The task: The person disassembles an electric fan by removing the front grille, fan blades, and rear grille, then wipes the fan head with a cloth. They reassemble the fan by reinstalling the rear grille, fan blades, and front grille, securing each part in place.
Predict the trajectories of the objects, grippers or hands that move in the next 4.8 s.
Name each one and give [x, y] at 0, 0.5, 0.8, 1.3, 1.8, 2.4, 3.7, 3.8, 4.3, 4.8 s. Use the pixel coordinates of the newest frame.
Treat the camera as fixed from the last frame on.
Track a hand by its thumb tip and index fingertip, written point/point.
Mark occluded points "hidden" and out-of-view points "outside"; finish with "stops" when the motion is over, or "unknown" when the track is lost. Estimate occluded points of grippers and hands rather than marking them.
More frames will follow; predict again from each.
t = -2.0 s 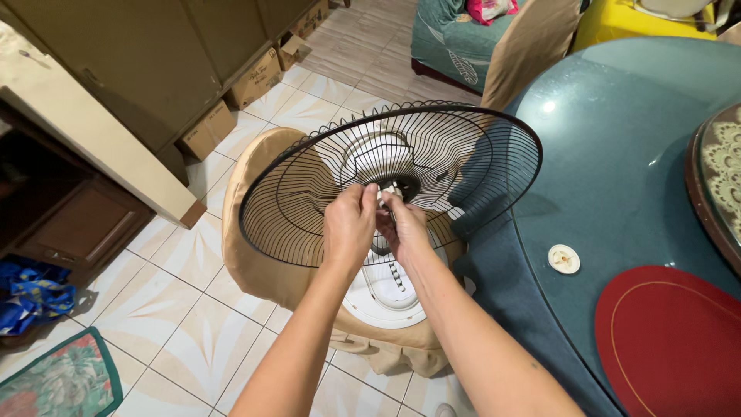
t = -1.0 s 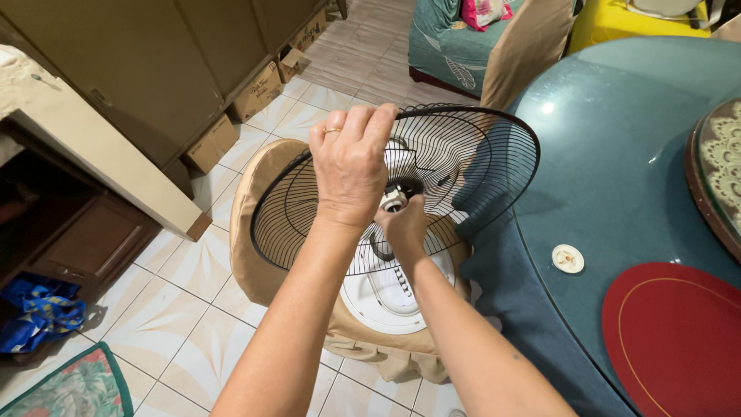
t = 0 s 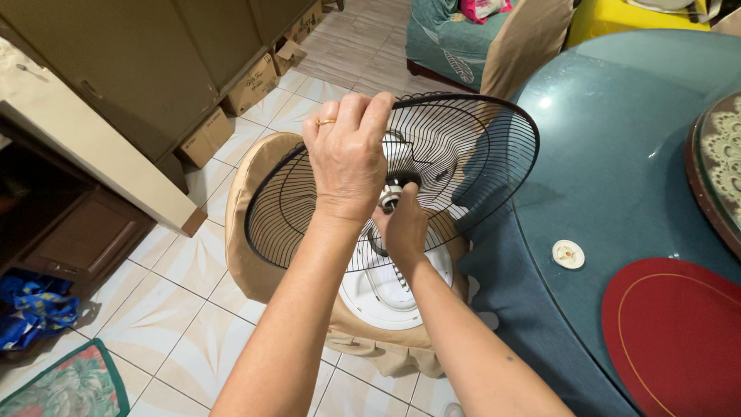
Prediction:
right hand: [371, 204]/[403, 193] [393, 191]/[391, 190] [384, 198]/[404, 197] [412, 189]/[385, 201] [391, 190]/[403, 195] [419, 196]/[401, 208] [397, 186]/[388, 190] [374, 199]/[406, 186] [386, 199]/[406, 198] [375, 200]/[404, 196]

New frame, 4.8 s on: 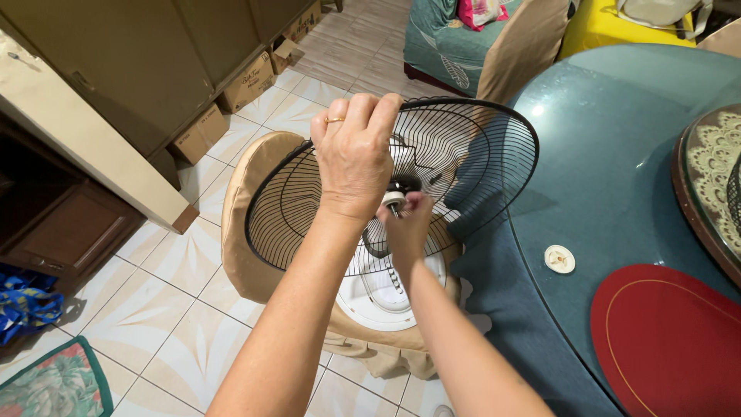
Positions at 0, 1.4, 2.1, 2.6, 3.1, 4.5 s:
right hand: [376, 200]/[405, 197] [376, 199]/[405, 196] [423, 203]/[400, 220] [418, 202]/[399, 222] [403, 199]/[417, 212] [390, 192]/[397, 198]

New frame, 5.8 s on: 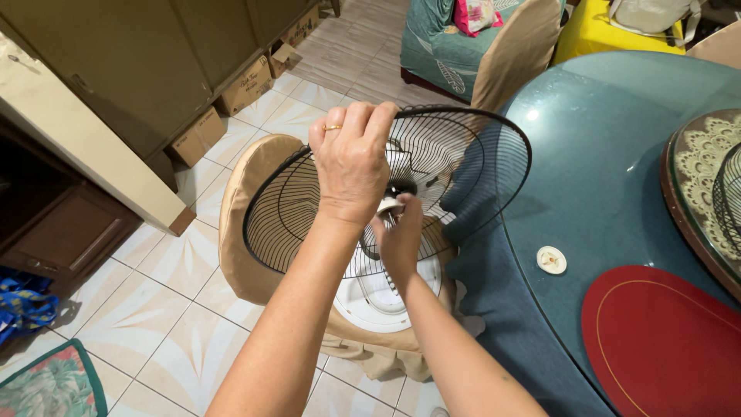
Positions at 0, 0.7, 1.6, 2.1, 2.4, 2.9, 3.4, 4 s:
white plastic ring nut: [390, 207] [386, 215] [394, 231] [443, 227] [500, 215] [616, 205] [682, 204] [574, 254]
left hand: [375, 130]/[391, 108] [373, 128]/[389, 107] [385, 144]/[403, 110] [446, 234]/[441, 226] [500, 221]/[489, 221] [617, 202]/[607, 196] [649, 172]/[641, 188] [471, 218]/[462, 224]
right hand: [369, 214]/[398, 198] [371, 225]/[394, 205] [406, 217]/[401, 221] [452, 219]/[441, 223] [514, 213]/[503, 214] [627, 206]/[628, 207] [703, 202]/[702, 201] [543, 212]/[543, 212]

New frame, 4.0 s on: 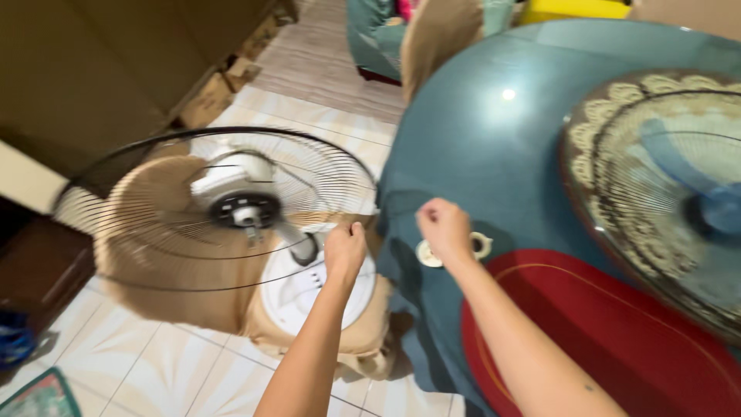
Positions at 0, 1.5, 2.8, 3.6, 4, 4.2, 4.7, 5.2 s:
black wire rear fan grille: [243, 210] [243, 210] [235, 221] [226, 247] [312, 203] [482, 149] outside outside
left hand: [356, 223]/[354, 229] [184, 204]/[177, 178] [199, 178]/[192, 155] [131, 97]/[130, 80] outside [319, 82]/outside [542, 207]/[520, 161] [550, 220]/[544, 199]
right hand: [422, 212]/[424, 211] [333, 241]/[335, 244] [325, 271]/[319, 276] [386, 291]/[368, 285] [513, 249]/[476, 246] [650, 246]/[616, 245] outside outside

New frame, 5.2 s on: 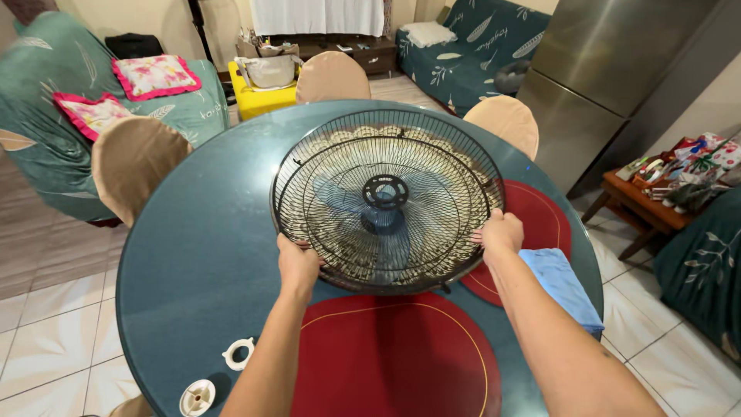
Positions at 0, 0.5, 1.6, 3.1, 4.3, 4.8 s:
black wire rear fan grille: [386, 192] [384, 203] [371, 182] stops
blue cloth: [564, 290] [564, 290] [564, 290] [433, 332] outside outside
left hand: [312, 252]/[299, 240] [310, 248]/[293, 236] [273, 246]/[280, 266] [411, 285]/[421, 298] outside outside
right hand: [496, 207]/[489, 221] [485, 213]/[488, 224] [360, 206]/[363, 213] [408, 306]/[400, 304] outside [36, 387]/[44, 383]

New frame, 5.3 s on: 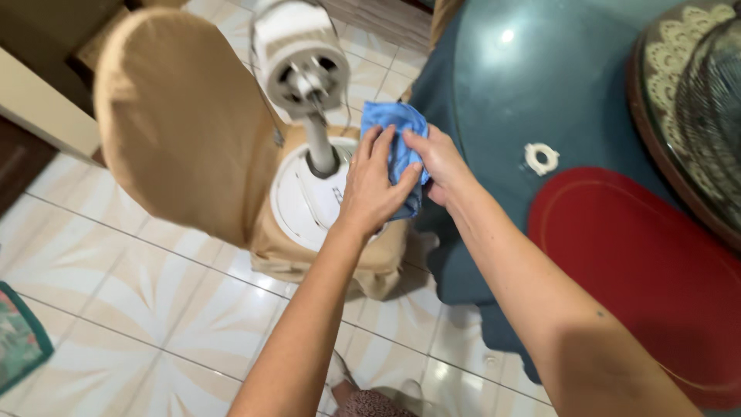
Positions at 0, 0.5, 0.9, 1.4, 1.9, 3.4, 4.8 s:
round white blade cap: [575, 143] [575, 143] [575, 143] [575, 143] [491, 401] [522, 302] [566, 224]
blue cloth: [399, 145] [425, 219] [457, 304] outside outside [495, 368] [344, 130]
left hand: [414, 169]/[390, 127] [408, 231]/[406, 195] [445, 306]/[428, 273] outside/[460, 395] outside/[444, 398] [481, 352]/[445, 319] [338, 144]/[316, 133]
right hand: [405, 130]/[397, 125] [429, 212]/[421, 207] [466, 310]/[451, 298] [522, 408]/[515, 397] [495, 403]/[492, 391] [501, 274]/[503, 256] [331, 128]/[321, 122]

